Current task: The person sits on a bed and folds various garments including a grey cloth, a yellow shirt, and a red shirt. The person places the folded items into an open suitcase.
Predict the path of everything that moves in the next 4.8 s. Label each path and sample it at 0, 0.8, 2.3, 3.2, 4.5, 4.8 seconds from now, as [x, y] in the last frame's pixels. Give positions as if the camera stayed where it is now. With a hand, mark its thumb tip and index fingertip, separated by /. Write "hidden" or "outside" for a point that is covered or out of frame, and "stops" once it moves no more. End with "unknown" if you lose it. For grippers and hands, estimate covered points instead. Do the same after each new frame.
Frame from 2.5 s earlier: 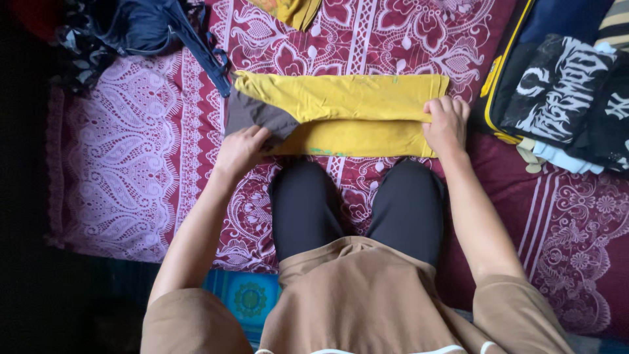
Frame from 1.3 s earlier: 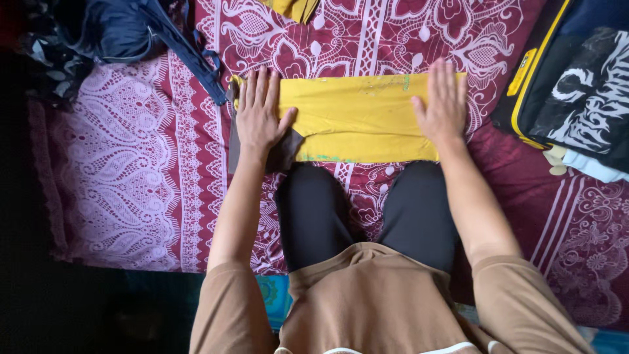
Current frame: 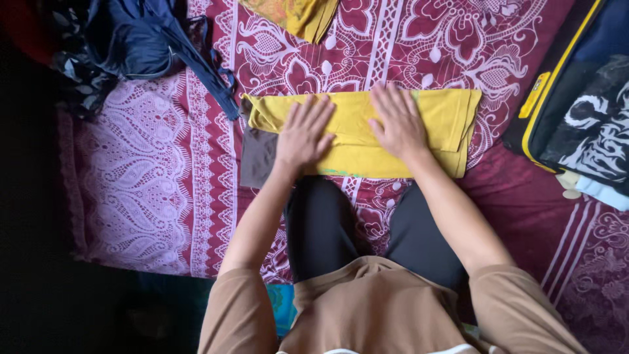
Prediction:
yellow shirt with grey sleeves: [356, 135] [361, 136] [342, 150] [347, 149] [386, 157] [390, 162]
left hand: [332, 134]/[330, 101] [289, 143]/[266, 122] [291, 145]/[282, 131] [325, 136]/[305, 103] [363, 130]/[384, 129] [368, 114]/[403, 121]
right hand: [374, 116]/[379, 87] [450, 130]/[469, 122] [388, 150]/[408, 134] [386, 140]/[410, 115] [374, 186]/[385, 148] [389, 184]/[397, 146]

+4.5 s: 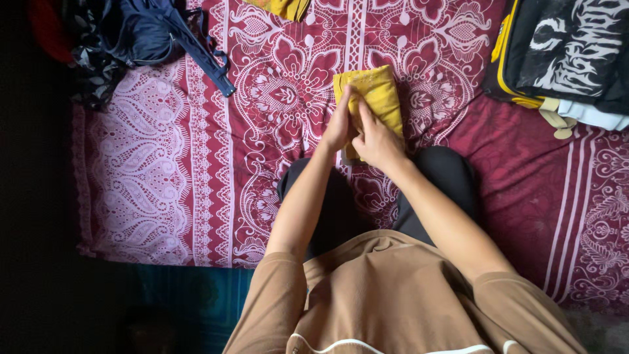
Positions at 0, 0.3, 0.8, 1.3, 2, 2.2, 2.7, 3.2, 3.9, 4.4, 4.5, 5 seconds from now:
yellow shirt with grey sleeves: [370, 108] [374, 111] [401, 104] [391, 102] [366, 105] [367, 108] [372, 108] [368, 116] [346, 123] [367, 111] [384, 98] outside
left hand: [346, 87]/[367, 91] [347, 62]/[382, 75] [406, 73]/[408, 57] [397, 101]/[396, 64] [341, 82]/[344, 68] [360, 87]/[362, 66] [378, 91]/[376, 64] [374, 79]/[351, 80] [320, 97]/[303, 93] [342, 79]/[336, 78] [361, 67]/[356, 66] outside
right hand: [361, 133]/[365, 91] [375, 129]/[378, 93] [456, 73]/[434, 64] [442, 84]/[422, 66] [354, 94]/[360, 67] [339, 104]/[354, 76] [345, 131]/[378, 109] [363, 138]/[388, 117] [365, 135]/[378, 115] [394, 118]/[402, 101] [415, 108]/[424, 95] outside

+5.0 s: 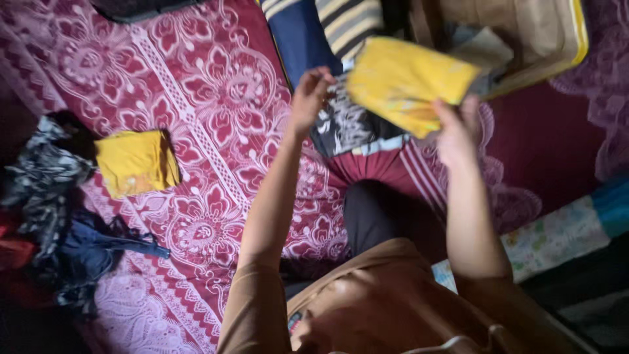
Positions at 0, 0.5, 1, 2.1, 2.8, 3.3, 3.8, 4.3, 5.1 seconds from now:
yellow shirt with grey sleeves: [411, 85] outside [469, 5] [467, 2] outside stops
yellow shorts: [137, 162] [137, 162] [137, 162] [137, 162] [137, 162] [137, 162] [137, 162] [137, 162] [118, 180]
left hand: [327, 80]/[328, 74] [286, 113]/[290, 114] [300, 124]/[302, 128] [283, 156]/[283, 160] [285, 161]/[284, 166] [285, 170]/[282, 169] [252, 179]/[251, 180] [140, 251]/[145, 252] [70, 203]/[94, 187]
right hand: [439, 102]/[453, 83] [507, 3]/outside [454, 68]/[465, 63] [483, 18]/[497, 14] [479, 41]/[493, 31] [474, 39]/[491, 30] [351, 55]/[348, 39] [196, 156]/[203, 156] [103, 220]/[100, 205]

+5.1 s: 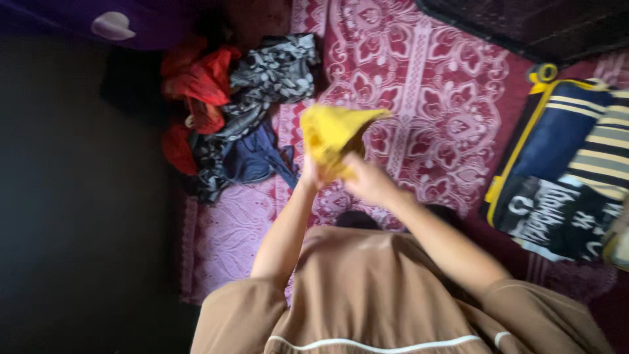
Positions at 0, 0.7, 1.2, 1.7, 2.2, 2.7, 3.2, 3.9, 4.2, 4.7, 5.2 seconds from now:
yellow shorts: [334, 138] [385, 150] [373, 144] [401, 120] [392, 130] [406, 99] [419, 98] [414, 112] [416, 98] [411, 78] [410, 115]
left hand: [311, 141]/[334, 140] [375, 135]/[409, 125] [349, 153]/[376, 150] [407, 159]/[388, 128] [428, 138]/[419, 121] [378, 87]/[365, 88] [357, 83]/[356, 85] [368, 117]/[360, 108] [357, 95]/[344, 88] [448, 67]/[438, 53] [433, 119]/[438, 84]
right hand: [344, 178]/[346, 164] [437, 146]/[442, 117] [434, 123]/[445, 97] [417, 131]/[415, 114] [434, 117]/[433, 111] [484, 77]/[505, 60] [528, 63]/[544, 47] [508, 100]/[513, 97] [517, 76]/[525, 45] [474, 64]/[453, 51] [461, 108]/[458, 73]

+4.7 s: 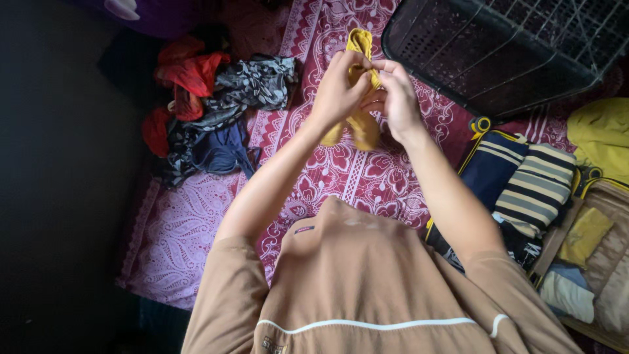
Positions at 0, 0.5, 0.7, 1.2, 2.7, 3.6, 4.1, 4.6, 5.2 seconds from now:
yellow shorts: [358, 93] [356, 125] [351, 130] [365, 48] [357, 165] [284, 142] [317, 140] [426, 187] [482, 190]
left hand: [368, 74]/[361, 62] [355, 114]/[360, 86] [338, 106]/[341, 91] [340, 47]/[333, 40] [345, 178]/[340, 181] [256, 145]/[267, 139] [293, 135]/[298, 121] [408, 174]/[415, 167] [470, 179]/[474, 173]
right hand: [385, 73]/[374, 64] [384, 116]/[388, 91] [375, 122]/[373, 105] [379, 62]/[386, 48] [369, 173]/[381, 172] [303, 146]/[302, 141] [332, 154]/[337, 137] [439, 207]/[446, 194] [494, 211]/[509, 199]

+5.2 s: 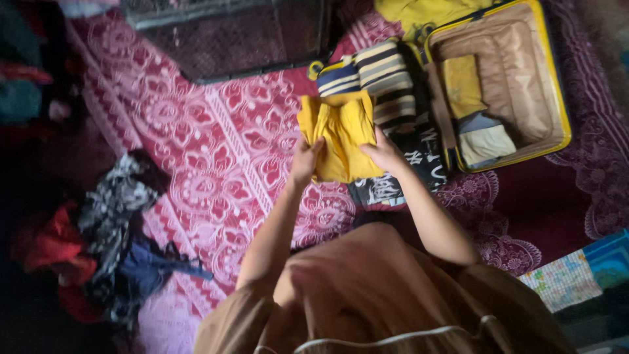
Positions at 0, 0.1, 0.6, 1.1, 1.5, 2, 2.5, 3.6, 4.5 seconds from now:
yellow shorts: [340, 137] [330, 140] [266, 170] [278, 188] [271, 189] [273, 185] [272, 182] [354, 164] [468, 85]
left hand: [322, 139]/[322, 130] [312, 146]/[312, 139] [251, 185]/[247, 180] [266, 220]/[255, 214] [259, 218]/[264, 211] [262, 197]/[250, 181] [276, 202]/[263, 181] [288, 195]/[284, 187] [314, 204]/[310, 201]
right hand: [362, 145]/[369, 123] [351, 150]/[354, 130] [288, 174]/[290, 163] [303, 202]/[312, 188] [304, 187]/[299, 184] [296, 176]/[301, 170] [280, 192]/[275, 174] [371, 170]/[371, 161] [471, 111]/[479, 104]

